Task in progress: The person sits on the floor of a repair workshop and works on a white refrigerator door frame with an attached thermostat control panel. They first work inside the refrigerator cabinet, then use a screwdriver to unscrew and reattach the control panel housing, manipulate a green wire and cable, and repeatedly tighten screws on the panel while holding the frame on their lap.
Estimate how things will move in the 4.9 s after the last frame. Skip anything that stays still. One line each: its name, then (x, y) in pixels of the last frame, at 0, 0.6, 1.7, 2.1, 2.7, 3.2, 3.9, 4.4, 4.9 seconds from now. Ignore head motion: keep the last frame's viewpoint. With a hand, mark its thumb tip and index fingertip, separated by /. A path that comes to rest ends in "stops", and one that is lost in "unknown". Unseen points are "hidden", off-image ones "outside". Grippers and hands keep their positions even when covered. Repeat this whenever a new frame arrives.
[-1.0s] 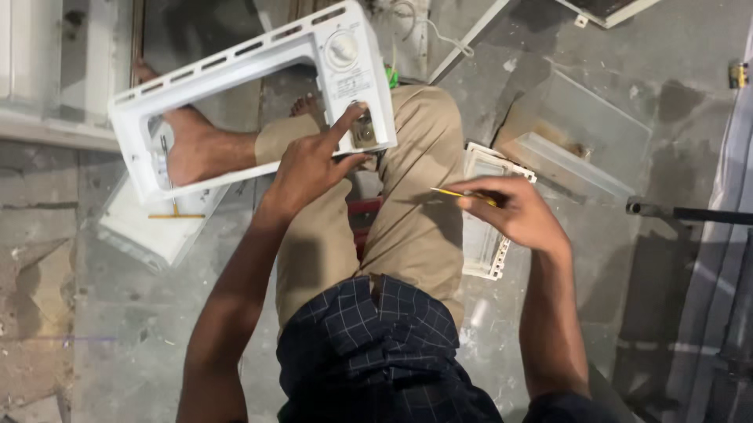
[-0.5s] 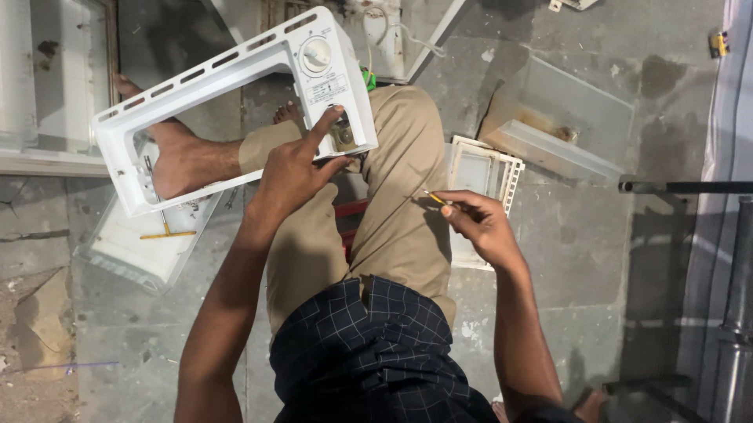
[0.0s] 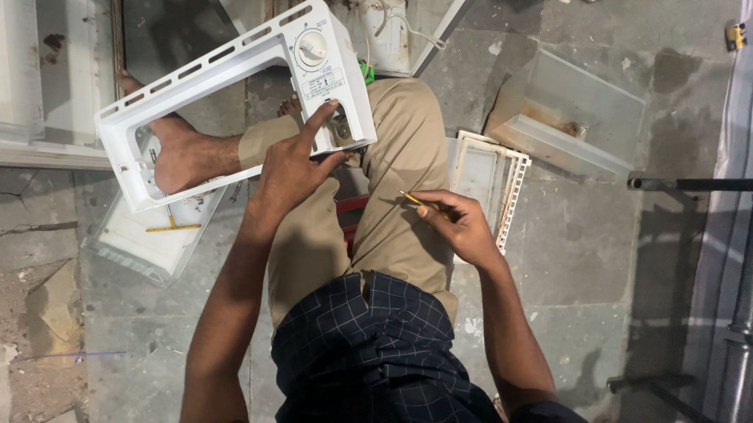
white plastic frame with thermostat panel: (318, 83) (295, 75) (238, 127) (259, 143) (271, 122) (264, 124) (283, 135) (287, 134) (274, 96)
small yellow screwdriver: (424, 204) (421, 218) (383, 197) (385, 147) hidden hidden hidden hidden hidden
left hand: (344, 158)/(330, 100) (337, 143)/(300, 70) (284, 192)/(240, 143) (274, 177)/(244, 125) (258, 174)/(259, 124) (262, 158)/(258, 119) (267, 173)/(276, 134) (269, 169)/(282, 131) (294, 159)/(278, 102)
right hand: (421, 211)/(413, 197) (414, 221)/(409, 203) (380, 204)/(380, 179) (383, 153)/(381, 139) (364, 219)/(367, 219) (352, 253)/(356, 254) (343, 239)/(349, 240) (329, 239)/(334, 242) (320, 211)/(325, 213)

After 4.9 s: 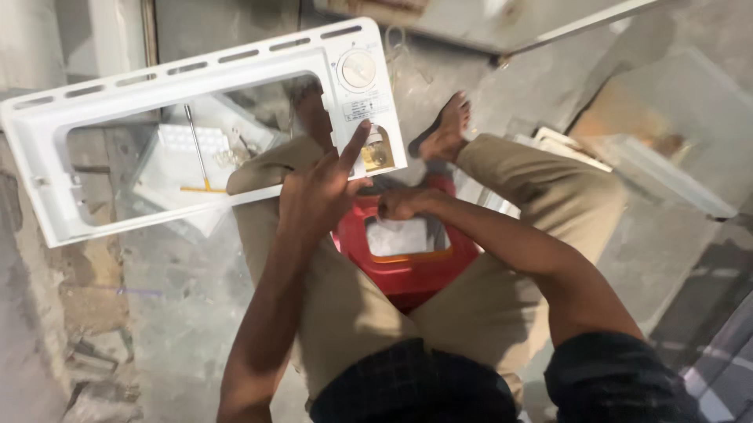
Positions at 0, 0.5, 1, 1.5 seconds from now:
white plastic frame with thermostat panel: (359, 108) (422, 116) (531, 216) (606, 283)
small yellow screwdriver: hidden (488, 215) (591, 316) (623, 354)
clear plastic lamp cover: hidden (456, 223) (531, 300) (569, 337)
left hand: (368, 185)/(365, 124) (425, 199)/(411, 137) (482, 278)/(521, 234) (516, 319)/(589, 294)
right hand: (374, 215)/(377, 214) (485, 218)/(480, 235) (578, 322)/(554, 318) (597, 350)/(596, 318)

